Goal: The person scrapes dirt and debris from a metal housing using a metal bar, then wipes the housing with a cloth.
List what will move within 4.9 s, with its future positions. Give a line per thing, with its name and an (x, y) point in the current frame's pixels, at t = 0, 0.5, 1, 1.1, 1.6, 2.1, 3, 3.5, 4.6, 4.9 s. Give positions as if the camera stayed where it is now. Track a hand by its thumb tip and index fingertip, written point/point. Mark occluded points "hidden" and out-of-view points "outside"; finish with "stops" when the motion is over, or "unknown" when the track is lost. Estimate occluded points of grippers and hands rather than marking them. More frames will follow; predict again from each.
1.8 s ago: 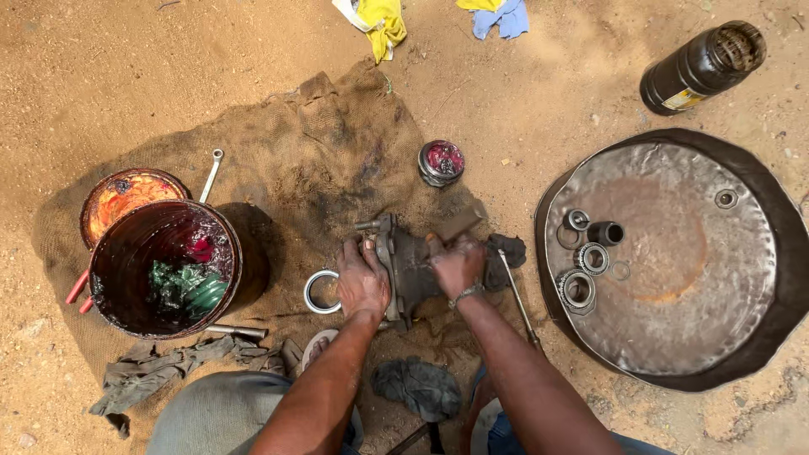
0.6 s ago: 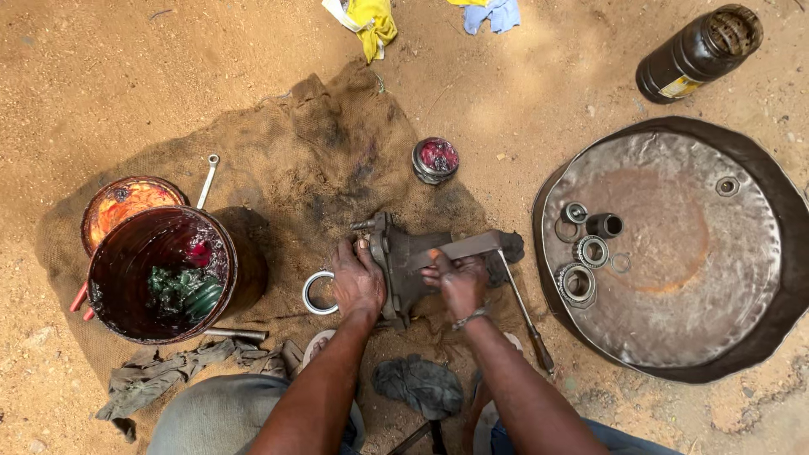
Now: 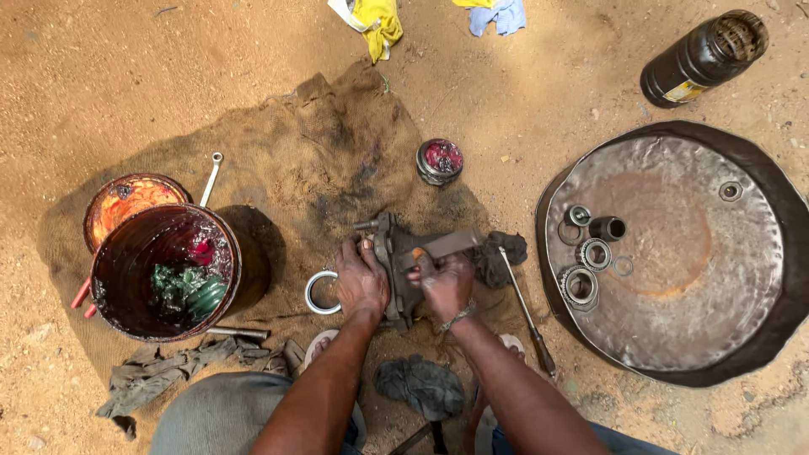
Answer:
flat metal bar: (439, 248) (471, 232) (450, 264) (477, 267) (449, 277) (477, 263) (453, 285) (458, 275) (480, 287) (458, 285)
right hand: (426, 251)/(425, 254) (439, 234)/(439, 234) (432, 268)/(431, 265) (451, 262)/(450, 260) (437, 274)/(436, 273) (463, 268)/(467, 255) (452, 281)/(453, 280) (452, 276)/(451, 274) (467, 283)/(466, 282) (447, 285)/(444, 285)

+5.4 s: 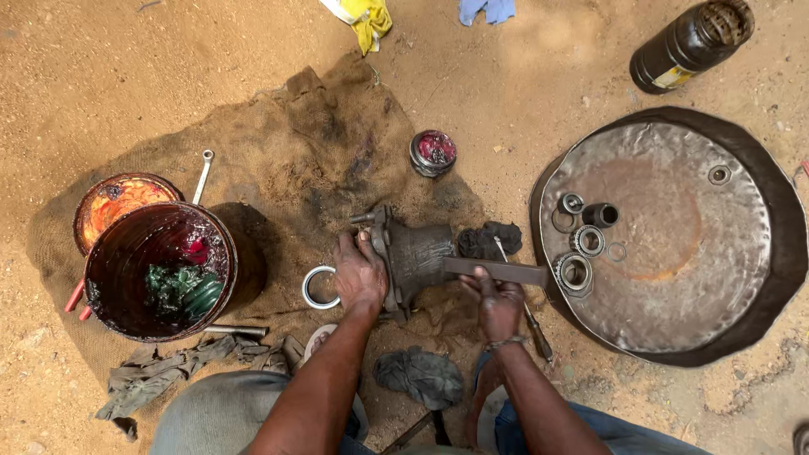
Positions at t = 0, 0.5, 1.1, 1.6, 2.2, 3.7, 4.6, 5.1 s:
flat metal bar: (496, 270) (486, 270) (442, 293) (456, 302) (467, 322) (445, 299) (435, 276) (423, 274)
left hand: (361, 242)/(354, 247) (361, 241)/(352, 243) (363, 238)/(352, 238) (364, 230)/(355, 231) (370, 228)/(361, 229) (366, 225)/(358, 228) (366, 233)/(358, 237) (369, 233)/(361, 239)
right hand: (471, 279)/(469, 279) (489, 277)/(491, 264) (440, 298)/(440, 287) (445, 303)/(450, 293) (477, 348)/(471, 336) (450, 322)/(443, 289) (430, 300)/(424, 277) (429, 299)/(418, 269)

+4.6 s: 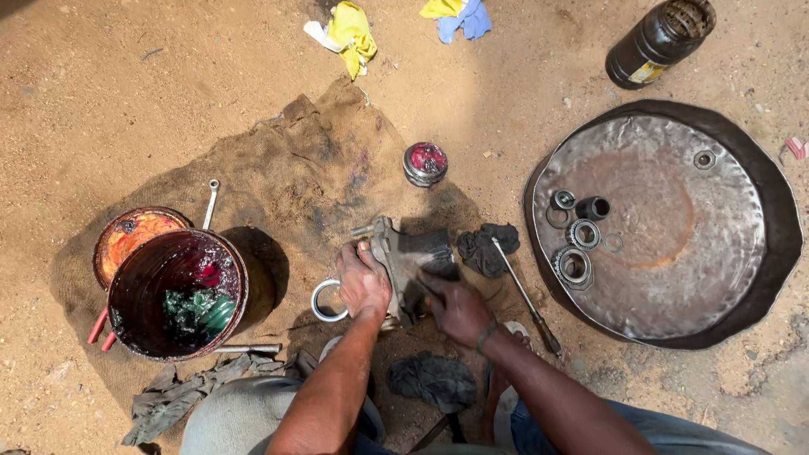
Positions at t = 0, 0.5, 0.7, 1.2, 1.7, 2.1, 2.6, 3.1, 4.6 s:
flat metal bar: (436, 286) (424, 284) (427, 306) (422, 288) (423, 298) (415, 288) (434, 312) (430, 348) (433, 338)
flanged metal hub housing: (411, 262) (415, 273) (418, 273) (416, 267) (418, 266) (419, 273) (424, 270) (424, 274) (426, 281)
right hand: (432, 310)/(425, 287) (432, 309)/(419, 280) (435, 323)/(422, 299) (437, 303)/(435, 309) (437, 326)/(432, 297) (438, 309)/(422, 281) (440, 333)/(436, 310) (433, 364)/(435, 337) (434, 336)/(432, 346)

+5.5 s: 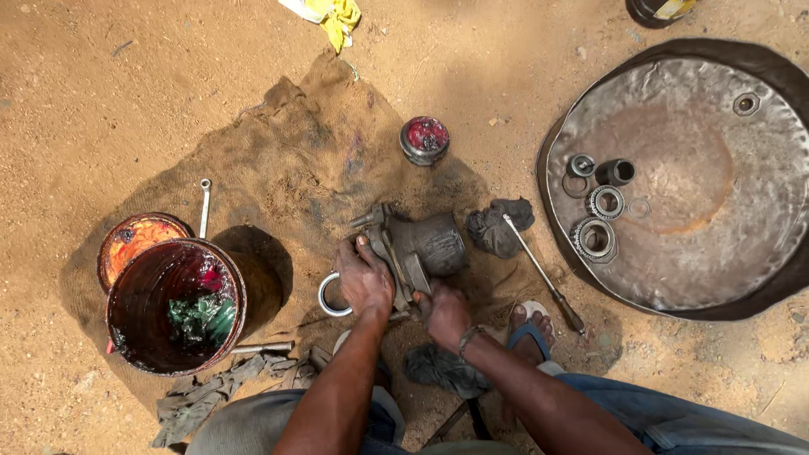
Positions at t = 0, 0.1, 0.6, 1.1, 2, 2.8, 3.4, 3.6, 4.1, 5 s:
flat metal bar: (420, 279) (451, 262) (465, 261) (469, 264) (468, 225) (456, 219) (477, 240) (456, 288) (481, 236) (457, 204)
left hand: (360, 243)/(359, 248) (359, 242)/(356, 246) (362, 242)/(359, 248) (348, 246)/(340, 247) (356, 250)/(340, 246) (359, 250)/(341, 248) (360, 248)/(346, 252) (356, 233)/(344, 237) (348, 248)/(351, 256) (386, 238)/(349, 237)
right hand: (431, 281)/(440, 288) (436, 279)/(441, 284) (445, 274)/(458, 288) (465, 277)/(472, 269) (482, 229)/(492, 235) (484, 207)/(489, 214) (491, 255)/(512, 251) (468, 308)/(486, 309) (473, 233)/(471, 232) (453, 221)/(459, 208)

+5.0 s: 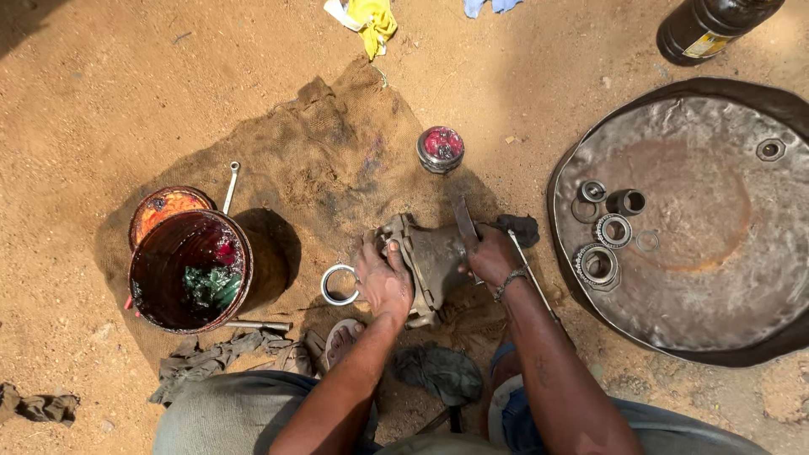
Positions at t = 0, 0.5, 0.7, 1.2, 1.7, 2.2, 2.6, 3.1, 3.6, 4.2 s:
flat metal bar: (468, 230) (504, 260) (485, 266) (433, 275) (468, 282) (463, 274) (485, 282) (451, 292) (444, 278) (462, 278)
left hand: (395, 253)/(361, 248) (410, 269)/(391, 243) (409, 272)/(392, 244) (407, 270)/(393, 244) (403, 271)/(390, 246) (402, 267)/(388, 242) (399, 268)/(385, 244) (402, 263)/(389, 237) stops
right hand: (462, 245)/(470, 234) (501, 282)/(514, 249) (490, 291)/(490, 259) (450, 300)/(451, 269) (474, 303)/(476, 277) (466, 307)/(465, 281) (478, 306)/(487, 276) (459, 315)/(468, 300) (463, 300)/(462, 293) (480, 320)/(471, 283)

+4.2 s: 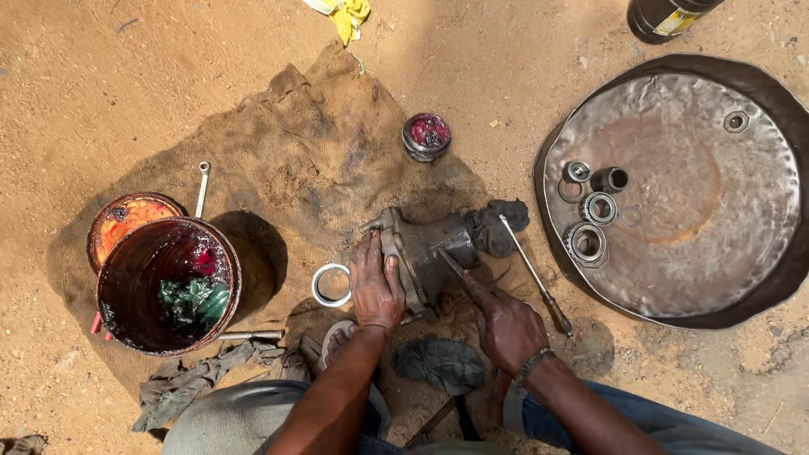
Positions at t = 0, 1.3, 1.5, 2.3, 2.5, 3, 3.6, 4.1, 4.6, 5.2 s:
flat metal bar: (459, 270) (470, 263) (479, 242) (494, 256) (467, 262) (467, 253) (476, 268) (507, 261) (464, 280) (473, 264)
right hand: (480, 311)/(468, 275) (480, 277)/(477, 257) (468, 258)/(472, 245) (482, 262)/(487, 257) (479, 259)/(482, 255) (462, 252)/(465, 255) (488, 258)/(492, 250) (487, 269)/(501, 258) (471, 276)/(471, 273) (478, 261)/(481, 266)

